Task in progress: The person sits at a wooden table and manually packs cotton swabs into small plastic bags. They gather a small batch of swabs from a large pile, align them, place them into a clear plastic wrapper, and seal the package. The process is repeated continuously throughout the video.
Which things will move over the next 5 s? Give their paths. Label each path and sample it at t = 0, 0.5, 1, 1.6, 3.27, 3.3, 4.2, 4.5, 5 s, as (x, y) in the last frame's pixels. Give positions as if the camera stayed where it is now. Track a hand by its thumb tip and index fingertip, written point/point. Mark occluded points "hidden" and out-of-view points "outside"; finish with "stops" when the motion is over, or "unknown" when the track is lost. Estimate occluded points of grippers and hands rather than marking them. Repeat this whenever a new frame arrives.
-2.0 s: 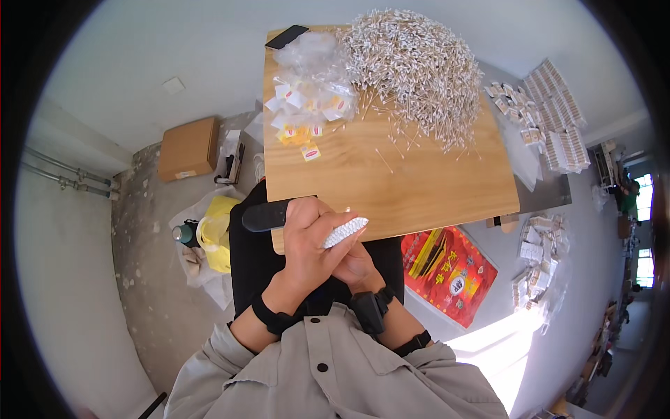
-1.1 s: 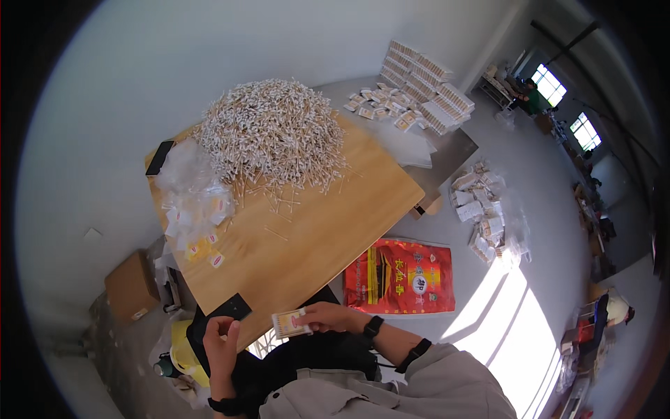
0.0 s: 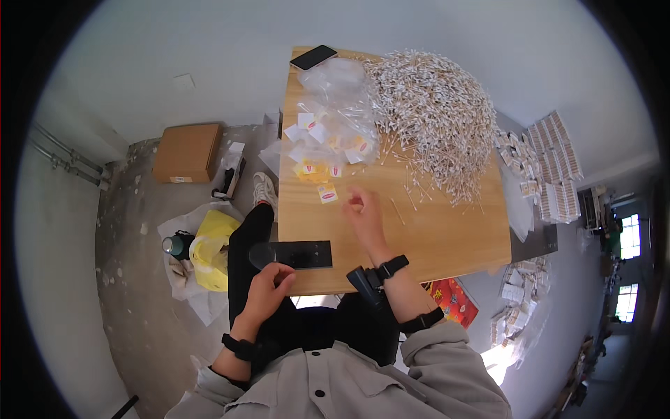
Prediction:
small clear plastic bag: hidden (374, 143) (377, 156) (313, 249) (294, 290) (294, 290) (248, 263) (264, 255) (287, 256)
right hand: (344, 204)/(351, 190) (371, 155)/(381, 150) (385, 164)/(380, 166) (335, 243)/(339, 238) (302, 289)/(300, 287) (301, 289)/(300, 287) (314, 260)/(309, 264) (316, 259)/(309, 264) (331, 246)/(326, 246)

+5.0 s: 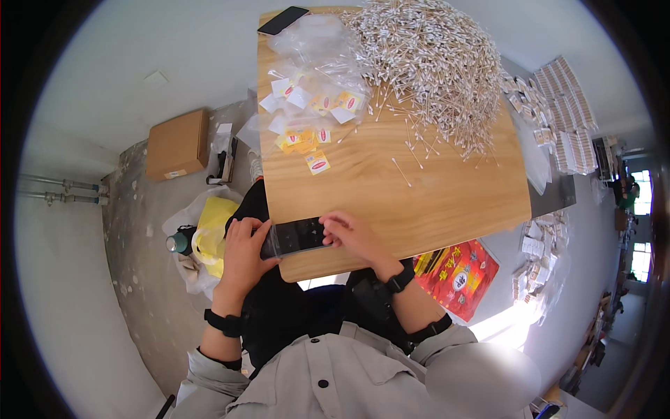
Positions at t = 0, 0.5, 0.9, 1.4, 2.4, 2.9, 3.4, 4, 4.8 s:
bunch of cotton swabs: hidden (364, 121) (368, 180) (379, 191) (386, 184) (376, 178) (379, 179) (377, 185) (378, 186)
left hand: (273, 261)/(271, 223) (315, 268)/(309, 236) (363, 235)/(362, 196) (384, 231)/(382, 196) (397, 220)/(391, 185) stops
right hand: (326, 222)/(321, 222) (359, 129)/(371, 126) (378, 188)/(378, 186) (387, 166)/(390, 158) (395, 146)/(398, 139) (371, 149)/(382, 144) (382, 145)/(380, 138) (375, 149)/(375, 146) (367, 137)/(369, 136)

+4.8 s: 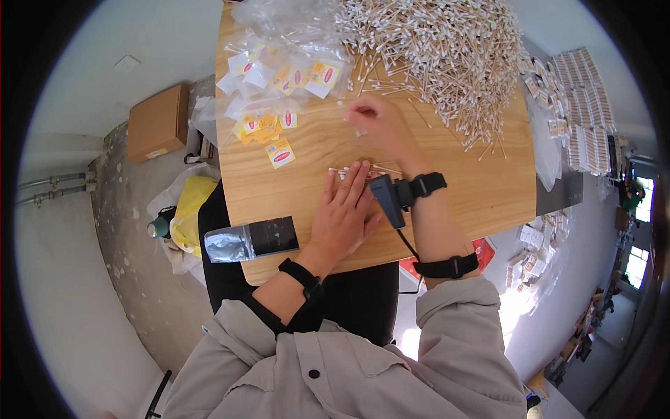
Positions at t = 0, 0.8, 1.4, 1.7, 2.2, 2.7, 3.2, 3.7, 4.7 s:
left hand: (376, 217)/(372, 178) (376, 214)/(371, 173) (377, 220)/(376, 158) (353, 210)/(322, 153) (346, 220)/(318, 162) (351, 221)/(331, 164) (351, 221)/(334, 166) unknown
right hand: (345, 118)/(348, 115) (379, 154)/(377, 149) (415, 162)/(408, 147) (414, 165)/(403, 146) (385, 172)/(387, 158) (356, 184)/(359, 179) unknown

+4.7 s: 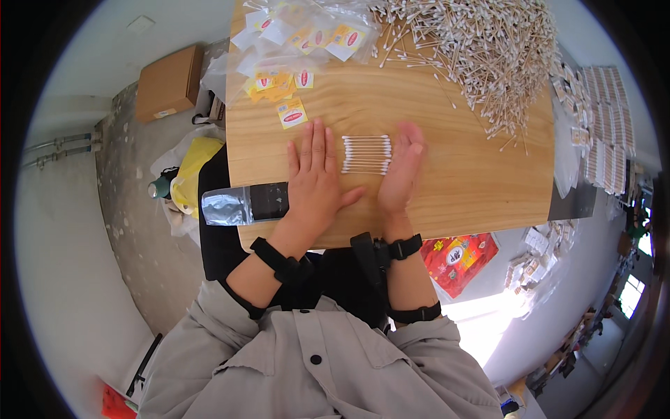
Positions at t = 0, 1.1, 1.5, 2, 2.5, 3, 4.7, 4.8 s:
bunch of cotton swabs: (366, 154) (317, 187) (300, 195) (309, 194) (307, 194) (306, 196) (287, 193) (288, 194)
left hand: (361, 188)/(326, 128) (327, 206)/(284, 157) (313, 219)/(267, 173) (313, 216)/(296, 177) (307, 214)/(299, 179) (316, 221)/(295, 179) (270, 212)/(254, 188) (263, 213)/(247, 191)
right hand: (416, 146)/(406, 122) (343, 176)/(340, 150) (328, 178)/(323, 154) (347, 176)/(338, 150) (344, 175)/(335, 150) (333, 174)/(344, 150) (310, 158)/(310, 136) (310, 158)/(310, 136)

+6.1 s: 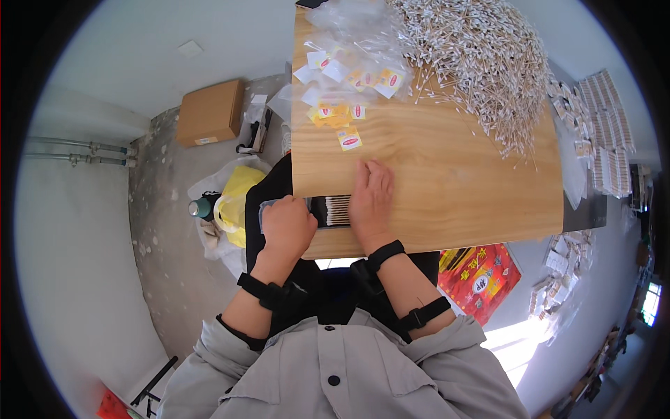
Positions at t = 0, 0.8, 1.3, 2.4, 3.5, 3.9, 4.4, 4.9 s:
small clear plastic bag: (281, 213) (291, 215) (296, 216) stops
bunch of cotton swabs: (338, 211) (310, 215) (311, 215) (318, 213) stops
yellow paper label: (349, 138) (349, 138) (349, 138) (349, 138) (354, 137) (371, 175) (392, 246) (397, 211)
left hand: (308, 216)/(302, 216) (297, 213)/(288, 204) (293, 206)/(296, 208) (296, 211)/(302, 210) (261, 210)/(282, 207) stops
right hand: (359, 181)/(361, 160) (327, 188)/(328, 165) (334, 186)/(327, 165) (343, 208)/(353, 188) (360, 148)/(372, 128) (379, 190)/(376, 162) (405, 252)/(393, 237) (403, 211)/(402, 199)

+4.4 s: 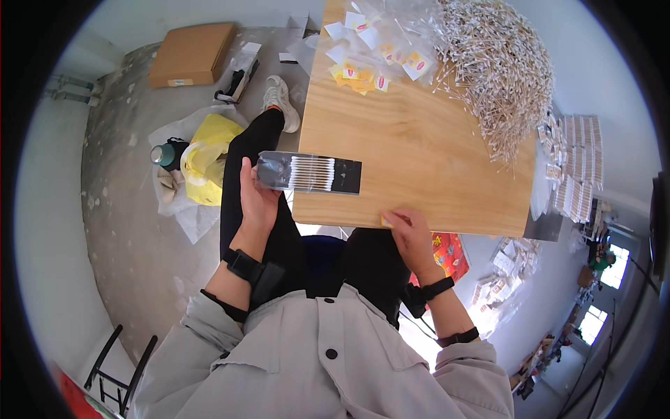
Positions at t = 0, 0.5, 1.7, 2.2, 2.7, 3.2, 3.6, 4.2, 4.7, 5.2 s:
bunch of cotton swabs: (311, 173) (313, 173) (314, 175) (313, 176) (316, 177) (306, 177) (295, 177) (300, 174) stops
yellow paper label: (387, 220) (395, 187) (334, 174) (322, 176) (318, 177) (306, 178) (296, 179) (301, 175) stops
small bunch of cotton swabs: hidden hidden hidden hidden hidden hidden hidden (438, 98) (419, 147) (416, 150)
left hand: (242, 159)/(271, 157) (246, 159)/(270, 161) (278, 164)/(282, 163) (282, 168)/(284, 166) (274, 160)/(282, 161) (280, 163)/(284, 163) (240, 161)/(246, 158) (358, 199)/(362, 176) (415, 178)/(416, 140) (417, 181)/(419, 147)
right hand: (393, 227)/(387, 211) (399, 188)/(399, 176) (343, 169)/(344, 163) (329, 170)/(339, 157) (362, 155)/(359, 141) (331, 161)/(336, 141) (401, 145)/(417, 135) (446, 104)/(448, 100) (436, 113)/(444, 106) (442, 95)/(444, 90)

